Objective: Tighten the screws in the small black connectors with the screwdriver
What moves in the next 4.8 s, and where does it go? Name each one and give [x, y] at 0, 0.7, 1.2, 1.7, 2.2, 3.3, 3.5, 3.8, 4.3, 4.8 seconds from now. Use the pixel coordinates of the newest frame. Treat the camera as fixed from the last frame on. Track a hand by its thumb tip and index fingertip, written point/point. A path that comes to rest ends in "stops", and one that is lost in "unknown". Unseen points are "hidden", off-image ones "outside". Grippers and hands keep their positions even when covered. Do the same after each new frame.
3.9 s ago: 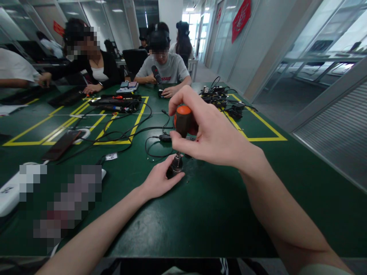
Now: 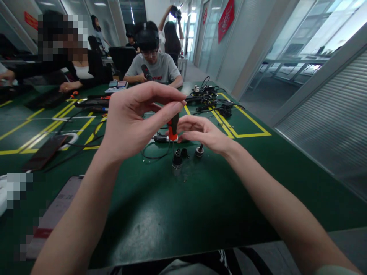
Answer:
orange and black screwdriver: [173, 126] [172, 126] [176, 126] [171, 120] [172, 121] [176, 122] [174, 118] [176, 123] [176, 121] [173, 117]
left hand: [182, 106]/[187, 101] [178, 114]/[188, 98] [186, 107]/[192, 100] [182, 91]/[185, 106] [185, 96]/[185, 102] [193, 110]/[184, 104] [171, 86]/[199, 107] [176, 99]/[184, 109] [177, 93]/[189, 108] [174, 86]/[188, 109]
right hand: [180, 141]/[171, 131] [176, 173]/[172, 162] [175, 173]/[171, 162] [175, 174]/[171, 161] [177, 173]/[173, 155] [177, 170]/[172, 156] stops

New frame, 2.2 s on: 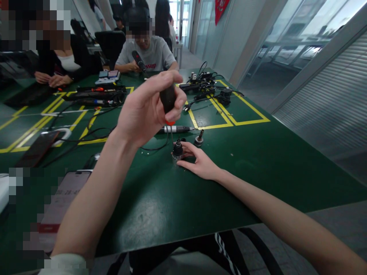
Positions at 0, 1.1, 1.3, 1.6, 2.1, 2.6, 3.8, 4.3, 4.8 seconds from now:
left hand: [182, 74]/[183, 83] [192, 90]/[181, 85] [165, 64]/[198, 87] [172, 81]/[182, 91] [173, 72]/[187, 90] [169, 64]/[186, 90] [171, 57]/[189, 88] [172, 60]/[190, 82] [175, 64]/[187, 84]
right hand: [176, 164]/[171, 145] [176, 161]/[170, 147] [177, 161]/[170, 148] [177, 161]/[171, 146] [178, 160]/[171, 146] [178, 160]/[171, 146] [178, 156]/[171, 148] stops

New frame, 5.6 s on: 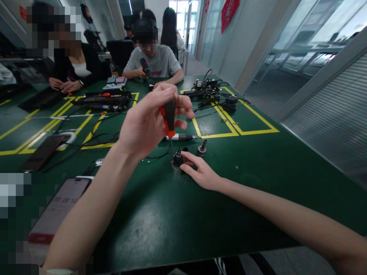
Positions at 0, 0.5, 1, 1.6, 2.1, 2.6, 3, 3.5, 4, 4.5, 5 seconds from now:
left hand: [177, 84]/[177, 100] [176, 78]/[182, 100] [178, 83]/[178, 103] [178, 73]/[180, 104] [183, 83]/[179, 109] [176, 78]/[185, 103] [187, 85]/[186, 100] [185, 85]/[184, 98] [176, 78]/[187, 103] [189, 90]/[182, 111] [177, 77]/[185, 109]

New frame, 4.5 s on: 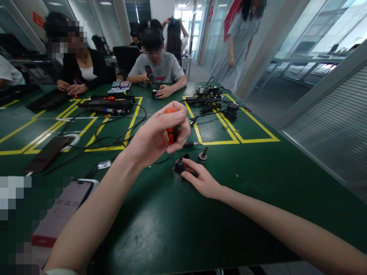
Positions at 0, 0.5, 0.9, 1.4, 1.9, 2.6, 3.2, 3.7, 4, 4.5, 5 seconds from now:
left hand: [194, 107]/[186, 123] [183, 92]/[189, 121] [185, 92]/[188, 124] [183, 84]/[188, 127] [178, 82]/[186, 128] [182, 95]/[191, 110] [176, 90]/[183, 106] [177, 84]/[187, 122] [175, 97]/[187, 123] [174, 96]/[187, 120] [176, 91]/[187, 120]

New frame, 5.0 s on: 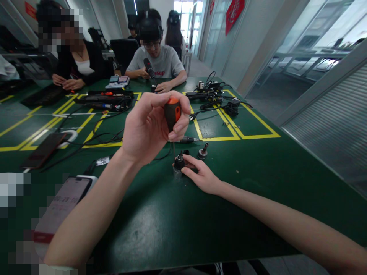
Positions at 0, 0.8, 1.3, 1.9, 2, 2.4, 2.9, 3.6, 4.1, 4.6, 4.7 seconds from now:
orange and black screwdriver: [172, 121] [171, 120] [171, 120] [178, 124] [176, 123] [178, 126] [178, 120] [179, 120] [178, 121] [177, 122] [182, 121]
left hand: [176, 81]/[187, 113] [167, 60]/[185, 111] [165, 60]/[187, 113] [184, 78]/[191, 119] [185, 85]/[190, 118] [193, 99]/[187, 111] [180, 73]/[201, 114] [182, 80]/[199, 114] [180, 70]/[199, 119] [187, 79]/[196, 116] [183, 73]/[199, 120]

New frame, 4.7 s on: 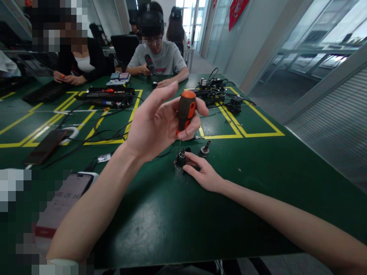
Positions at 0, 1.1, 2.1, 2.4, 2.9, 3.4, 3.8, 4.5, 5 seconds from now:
orange and black screwdriver: [185, 117] [179, 121] [184, 120] [185, 123] [184, 126] [188, 123] [185, 121] [187, 124] [183, 120]
left hand: [187, 65]/[202, 116] [189, 78]/[196, 111] [190, 84]/[199, 114] [199, 74]/[207, 114] [197, 94]/[196, 108] [191, 83]/[202, 112] [186, 72]/[209, 112] [192, 86]/[200, 113] [185, 81]/[201, 117]
right hand: [181, 167]/[174, 155] [182, 167]/[173, 157] [179, 173]/[172, 161] [178, 172]/[173, 161] [178, 172]/[173, 162] [179, 172]/[173, 165] [179, 172]/[172, 165] [179, 173]/[173, 164] [180, 173]/[174, 154]

